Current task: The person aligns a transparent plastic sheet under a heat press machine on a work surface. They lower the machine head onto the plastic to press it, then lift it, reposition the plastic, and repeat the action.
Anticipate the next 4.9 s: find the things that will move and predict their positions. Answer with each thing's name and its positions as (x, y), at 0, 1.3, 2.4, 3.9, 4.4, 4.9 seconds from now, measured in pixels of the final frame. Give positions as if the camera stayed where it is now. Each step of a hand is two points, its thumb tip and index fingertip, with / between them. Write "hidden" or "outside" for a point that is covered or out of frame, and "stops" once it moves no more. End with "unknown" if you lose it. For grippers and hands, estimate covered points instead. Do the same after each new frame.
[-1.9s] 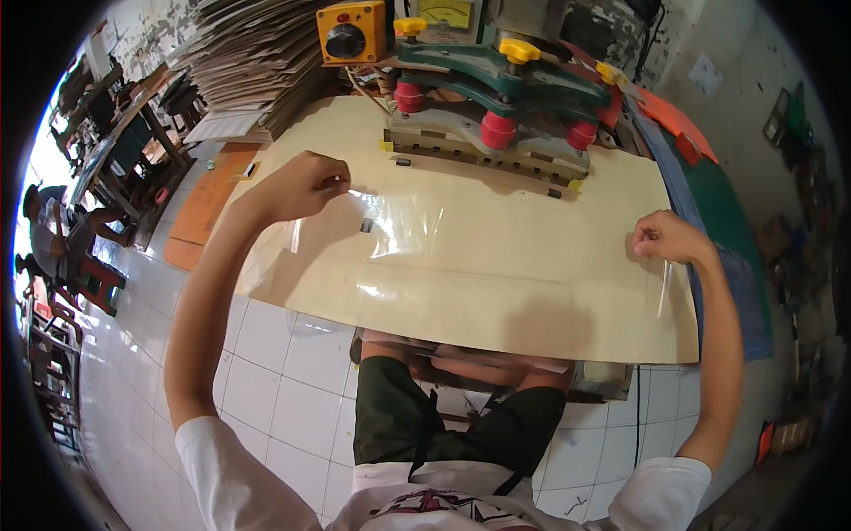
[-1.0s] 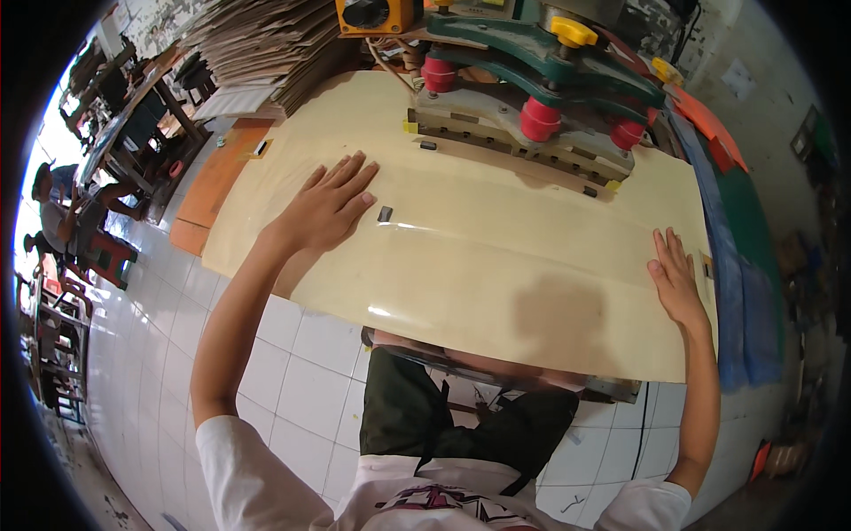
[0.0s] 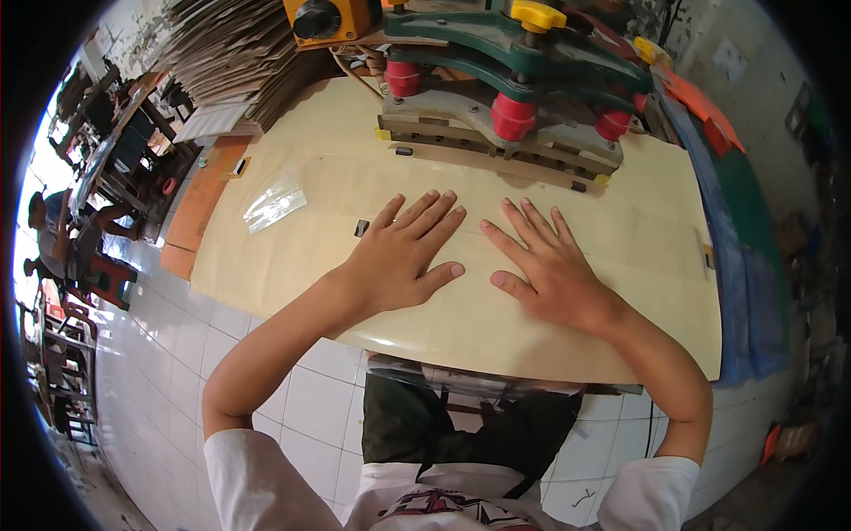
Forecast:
long transparent plastic sheet: (485, 236) (491, 240) (477, 198) (479, 195) (477, 196) (486, 200)
left hand: (456, 266)/(459, 208) (433, 252)/(446, 213) (382, 157)/(359, 129) (375, 151)/(368, 133) (375, 156)/(368, 130) (363, 156)/(358, 133)
right hand: (496, 279)/(489, 226) (607, 281)/(594, 254) (616, 214)/(625, 189) (636, 212)/(637, 189) (630, 216)/(634, 192) (624, 217)/(627, 189)

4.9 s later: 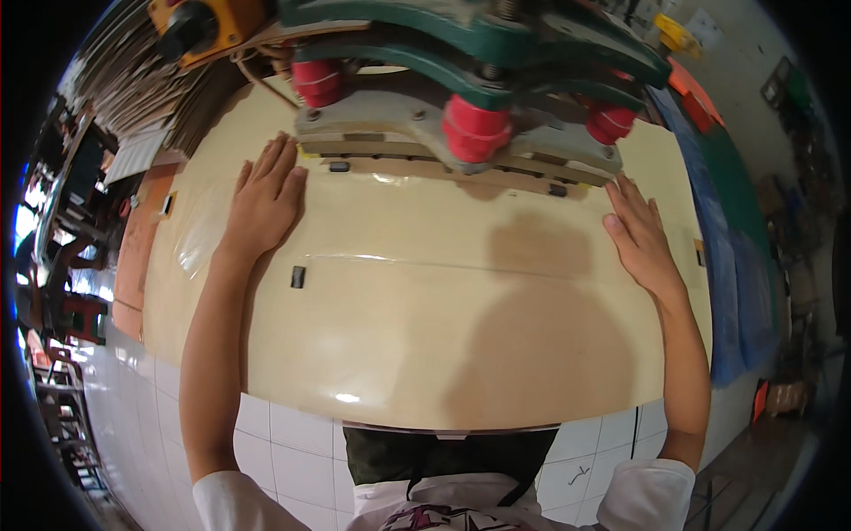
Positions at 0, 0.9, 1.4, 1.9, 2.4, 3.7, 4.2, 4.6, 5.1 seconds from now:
left hand: (296, 173)/(289, 144) (295, 174)/(289, 148) (296, 174)/(289, 147) (300, 172)/(294, 142) (299, 171)/(295, 141) (299, 168)/(297, 139) (298, 169)/(297, 137) (293, 164)/(286, 133) (252, 142)/(257, 126)

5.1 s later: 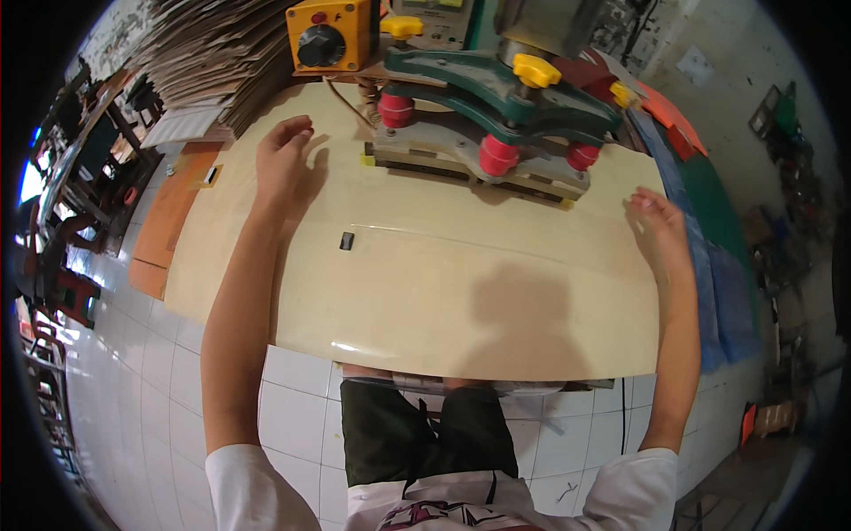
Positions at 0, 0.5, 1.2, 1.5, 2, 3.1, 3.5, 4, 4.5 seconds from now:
wide transparent plastic sheet: hidden hidden (726, 300) (730, 301) (732, 299) (501, 421) (515, 429) (555, 437) (567, 438)
left hand: (305, 133)/(309, 120) (285, 128)/(289, 117) (283, 133)/(288, 122) (285, 135)/(290, 125) (259, 116)/(259, 104) (431, 447)/(441, 405) (471, 489)/(495, 454) (464, 490)/(485, 463) (477, 490)/(497, 460)
right hand: (644, 204)/(637, 192) (731, 318)/(740, 315) (727, 333)/(732, 330) (751, 305)/(755, 310) (773, 297)/(774, 294) (477, 489)/(465, 475) (592, 441)/(565, 411) (646, 448)/(643, 448) (658, 459)/(655, 456)

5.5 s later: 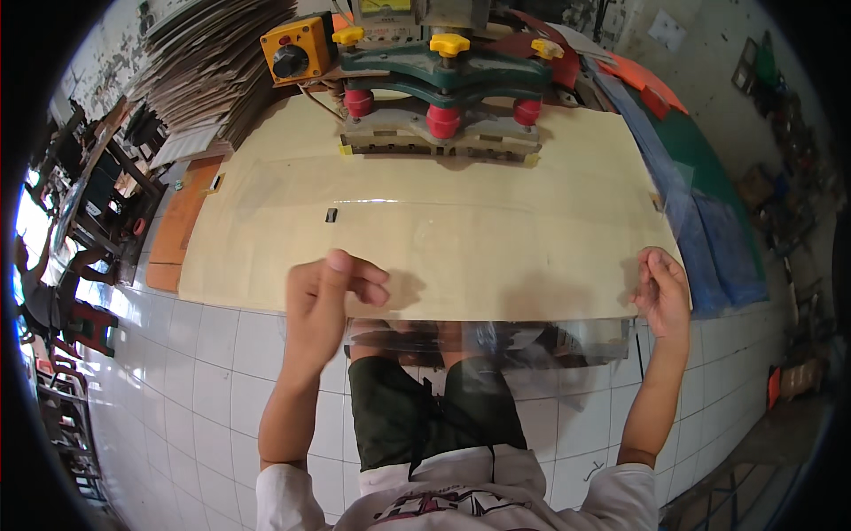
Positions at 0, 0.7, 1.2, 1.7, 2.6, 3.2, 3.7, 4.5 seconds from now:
wide transparent plastic sheet: (512, 325) (476, 368) (456, 356) (431, 280) (436, 268) (439, 263) stops
left hand: (358, 257)/(379, 270) (442, 406)/(426, 361) (351, 369)/(335, 342) (310, 246)/(294, 238) (350, 195)/(352, 183) (351, 197)/(350, 185) (353, 201)/(352, 182) (354, 194)/(354, 179)
right hand: (656, 251)/(641, 256) (537, 375)/(512, 358) (573, 345)/(587, 315) (577, 302)/(557, 287) (540, 218)/(535, 211) (536, 212)/(532, 209) (536, 211)/(532, 208) (531, 221)/(528, 191)

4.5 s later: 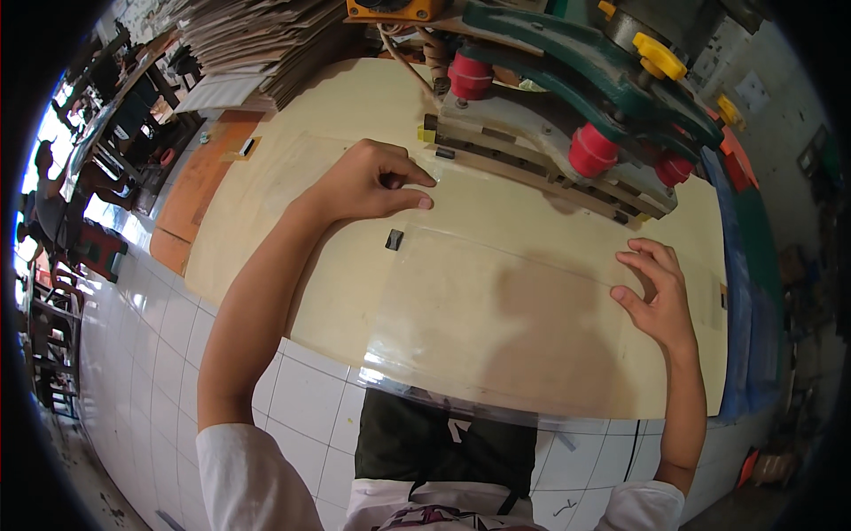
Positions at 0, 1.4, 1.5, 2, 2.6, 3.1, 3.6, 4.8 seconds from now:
left hand: (426, 208)/(428, 185) (421, 205)/(424, 184) (418, 206)/(421, 184) (416, 205)/(419, 184) (416, 204)/(419, 183) (421, 203)/(423, 184) (407, 217)/(410, 185) (250, 223)/(257, 223)
right hand: (614, 292)/(622, 257) (617, 287)/(623, 256) (617, 285)/(622, 255) (613, 287)/(622, 255) (616, 284)/(620, 255) (618, 284)/(625, 256) (649, 305)/(648, 283) (708, 354)/(696, 365)

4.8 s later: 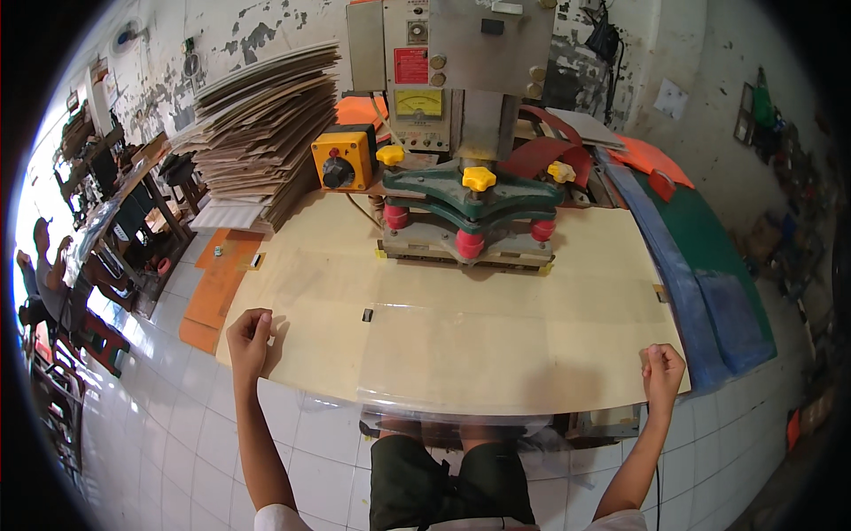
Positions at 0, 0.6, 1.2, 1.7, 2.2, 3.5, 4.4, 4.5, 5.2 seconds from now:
long transparent plastic sheet: (460, 285) (460, 285) (460, 285) (460, 285) (460, 285) (467, 292) (433, 300) (422, 304) (454, 317)
wide transparent plastic sheet: (456, 348) (456, 348) (456, 348) (456, 348) (456, 348) (456, 348) (454, 346) (450, 347) (461, 375)
right hand: (654, 344)/(648, 358) (655, 343)/(650, 360) (657, 343)/(651, 354) (658, 343)/(652, 354) (658, 344)/(653, 354) (651, 311)/(668, 306) (676, 370)/(678, 368) (686, 386)/(688, 386) (677, 300)/(692, 277)

